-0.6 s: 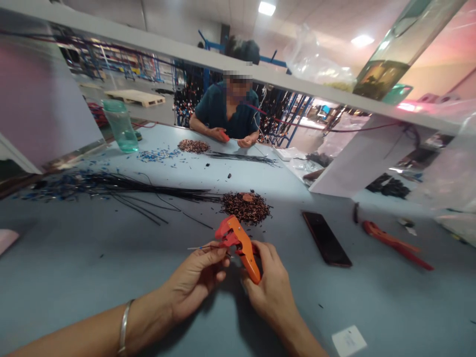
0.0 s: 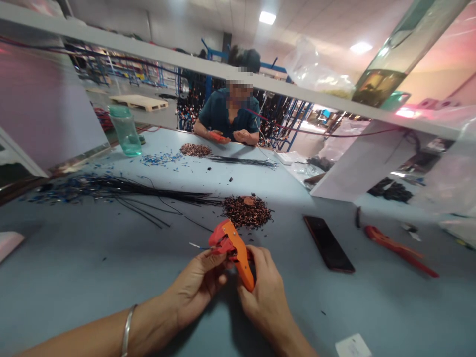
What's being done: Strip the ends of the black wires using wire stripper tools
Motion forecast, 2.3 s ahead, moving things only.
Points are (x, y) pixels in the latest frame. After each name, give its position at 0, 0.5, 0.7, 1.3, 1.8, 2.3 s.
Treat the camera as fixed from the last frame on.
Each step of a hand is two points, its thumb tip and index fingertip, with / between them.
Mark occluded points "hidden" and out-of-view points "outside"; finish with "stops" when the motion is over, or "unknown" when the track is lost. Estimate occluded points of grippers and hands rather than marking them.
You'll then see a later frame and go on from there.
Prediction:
right hand: (250, 282)/(245, 253) (249, 278)/(244, 251) (250, 275)/(243, 256) (251, 275)/(244, 262) (251, 273)/(245, 265) (252, 268)/(248, 260)

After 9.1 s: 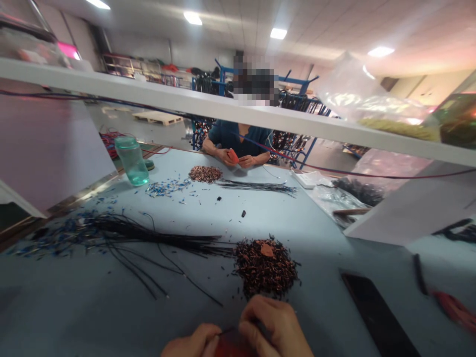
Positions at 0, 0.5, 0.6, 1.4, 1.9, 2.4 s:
orange and red wire stripper: (232, 348) (224, 356) (230, 354) (277, 338) (247, 341) (256, 356)
short black wire: (227, 330) (210, 307) (209, 307) (205, 307) (203, 307) (213, 326)
right hand: (248, 323)/(248, 335) outside/(230, 347) unknown

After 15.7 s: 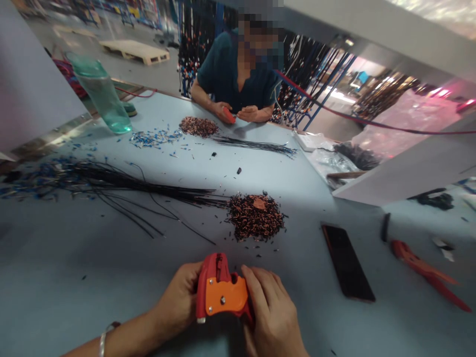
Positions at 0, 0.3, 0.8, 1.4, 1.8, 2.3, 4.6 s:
orange and red wire stripper: (234, 297) (233, 297) (235, 295) (235, 294) (236, 291) (239, 277) hidden
short black wire: hidden hidden hidden hidden hidden (205, 276) (203, 263)
left hand: (241, 298)/(237, 295) (239, 297)/(236, 296) (241, 306)/(239, 303) (244, 299)/(239, 303) (242, 301)/(239, 297) (232, 278)/(233, 286) (214, 260)/(217, 271)
right hand: (247, 304)/(245, 271) (248, 305)/(245, 271) (246, 307)/(244, 272) (250, 301)/(243, 287) (251, 299)/(243, 288) (253, 290)/(246, 280) unknown

